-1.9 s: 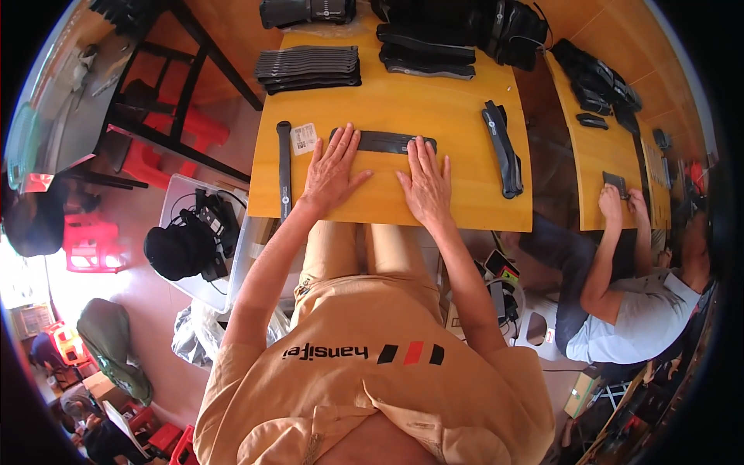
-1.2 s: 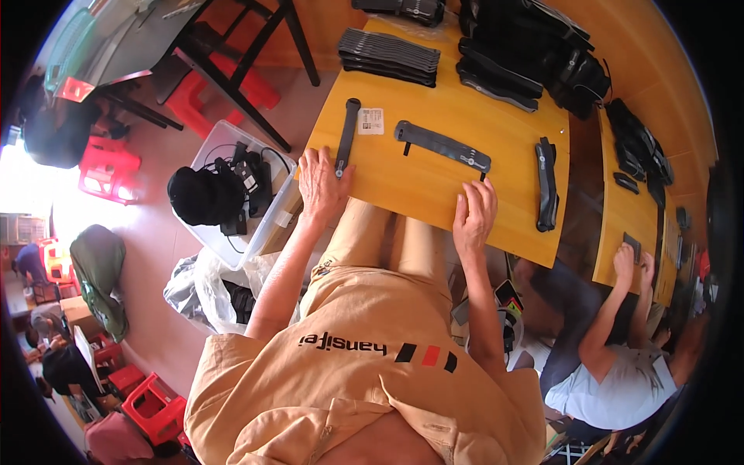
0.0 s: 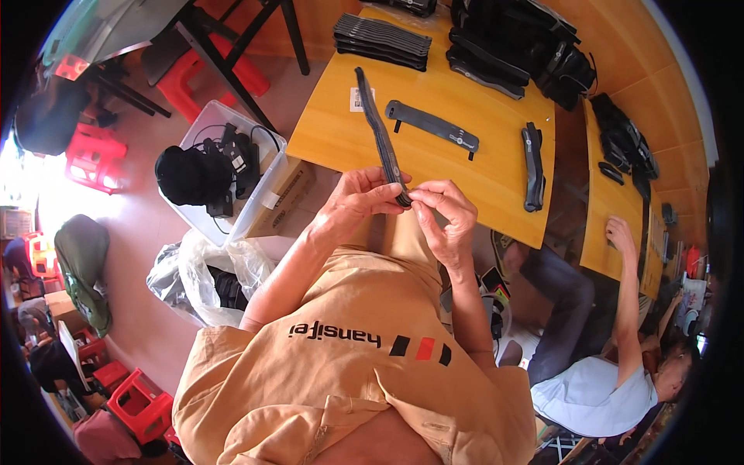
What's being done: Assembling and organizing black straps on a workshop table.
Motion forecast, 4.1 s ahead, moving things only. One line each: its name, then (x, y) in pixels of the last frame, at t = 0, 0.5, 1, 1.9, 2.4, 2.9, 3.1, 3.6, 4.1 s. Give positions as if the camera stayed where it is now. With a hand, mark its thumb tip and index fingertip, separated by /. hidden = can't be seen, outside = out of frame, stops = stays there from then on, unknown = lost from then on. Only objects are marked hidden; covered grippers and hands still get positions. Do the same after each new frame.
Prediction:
thin stack of black straps: (380, 135) (389, 130) (395, 129) (387, 125) (405, 132) (413, 146) (411, 155) (419, 172) (415, 177)
left hand: (396, 184)/(407, 179) (405, 189)/(408, 183) (401, 182)/(401, 194) (391, 178)/(384, 193) (389, 199)/(386, 199) (395, 187)/(385, 212) (398, 200)/(386, 226) (415, 205)/(408, 233) (408, 201)/(391, 239)
right hand: (415, 203)/(415, 193) (418, 208)/(415, 199) (413, 198)/(414, 194) (395, 187)/(397, 183) (397, 186)/(399, 183) (390, 198)/(408, 198) (394, 209)/(410, 209) (423, 202)/(423, 218) (426, 197)/(425, 216)

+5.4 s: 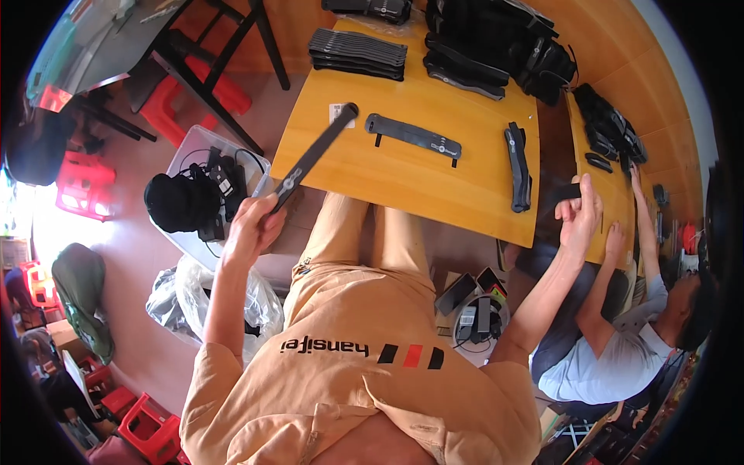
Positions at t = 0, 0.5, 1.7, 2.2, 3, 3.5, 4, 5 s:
thin stack of black straps: (314, 155) (323, 132) stops
black strap with white logo: (564, 193) (478, 195) (414, 150) (415, 143) stops
left hand: (273, 196)/(264, 227) (301, 179)/(302, 199) (373, 140)/(370, 144) (373, 134)/(367, 136) stops
right hand: (589, 174)/(574, 186) (535, 205)/(529, 198) (453, 167)/(456, 168) (454, 163)/(457, 163) stops

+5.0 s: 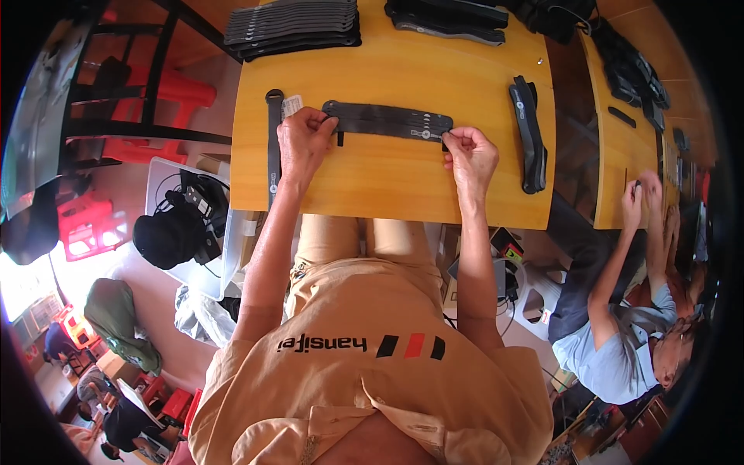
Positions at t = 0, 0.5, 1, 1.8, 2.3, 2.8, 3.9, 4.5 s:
thin stack of black straps: (273, 145) (273, 145) (273, 145) (273, 145) (253, 190) (271, 287) (265, 312) (216, 298)
left hand: (335, 118)/(326, 123) (334, 114)/(323, 121) (315, 106)/(307, 108) (318, 151)/(300, 124) (262, 217)/(276, 210) (324, 231)/(341, 228) (341, 245)/(347, 236) (299, 245)/(315, 247)
right hand: (447, 133)/(450, 134) (445, 129)/(448, 132) (465, 131)/(463, 131) (424, 152)/(445, 122) (289, 203)/(276, 185) (345, 247)/(342, 235) (373, 263)/(368, 263) (317, 249)/(311, 249)

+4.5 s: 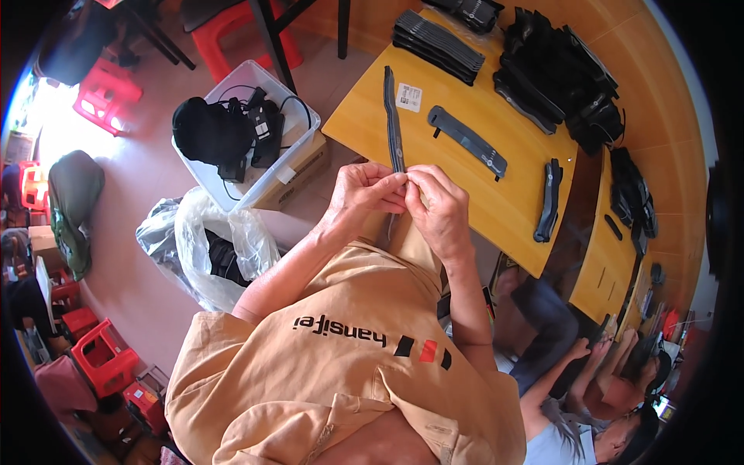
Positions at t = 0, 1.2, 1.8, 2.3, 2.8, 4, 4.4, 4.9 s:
thin stack of black straps: (393, 126) (393, 136) (377, 140) (377, 140) (392, 142) (396, 198) (346, 195) (337, 93)
black strap with white logo: hidden hidden hidden hidden hidden (433, 195) (478, 217) (530, 251)
left hand: (400, 171)/(404, 183) (389, 179)/(393, 185) (389, 175)/(395, 192) (399, 177)/(377, 191) (388, 173)/(381, 196) (382, 190)/(361, 215) (254, 171)/(228, 195) (285, 114)/(278, 144)
right hand: (413, 181)/(413, 176) (402, 183)/(402, 180) (408, 172)/(408, 169) (404, 175)/(403, 176) (406, 167)/(402, 170) (447, 188)/(438, 200) (536, 217)/(530, 225) (563, 243)/(553, 255)

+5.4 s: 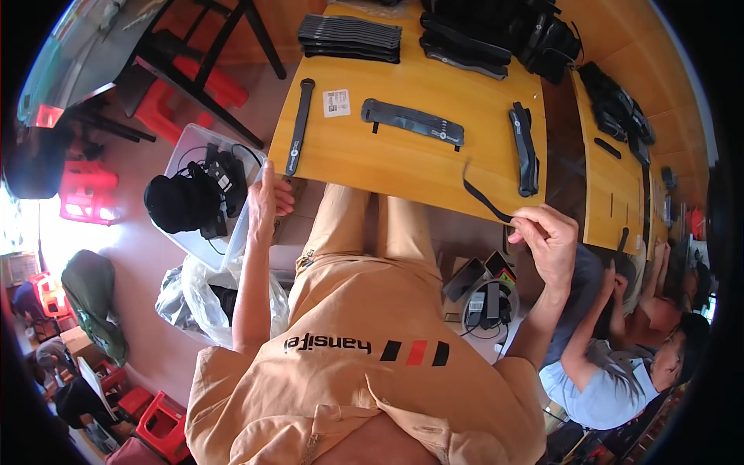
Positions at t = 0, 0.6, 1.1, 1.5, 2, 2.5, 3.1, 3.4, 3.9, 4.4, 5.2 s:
black strap with white logo: (482, 199) (413, 212) (410, 154) (412, 137) stops
left hand: (269, 162)/(284, 187) (407, 226)/(398, 230) (365, 144)/(364, 146) (367, 128)/(364, 128) (364, 124)/(357, 123) stops
right hand: (516, 221)/(518, 216) (460, 206)/(459, 194) (458, 164)/(458, 162) (457, 149)/(460, 146) stops

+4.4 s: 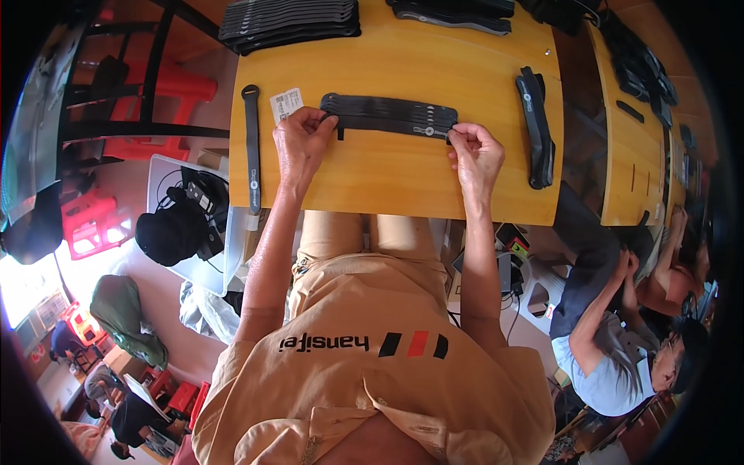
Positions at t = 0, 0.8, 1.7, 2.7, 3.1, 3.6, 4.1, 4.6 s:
thin stack of black straps: (252, 146) (252, 146) (252, 146) (252, 146) (254, 149) (275, 191) (289, 186) (294, 182)
left hand: (334, 119)/(325, 121) (334, 116)/(321, 119) (383, 138)/(365, 89) (242, 186)/(240, 174) (250, 218)/(265, 209) (297, 218)/(312, 212) (325, 229)/(328, 217) (338, 237)/(333, 216)
right hand: (452, 130)/(455, 129) (451, 129)/(453, 129) (415, 137)/(434, 104) (387, 160)/(393, 136) (273, 196)/(260, 186) (326, 239)/(318, 231) (349, 248)/(344, 244) (354, 246)/(346, 240)

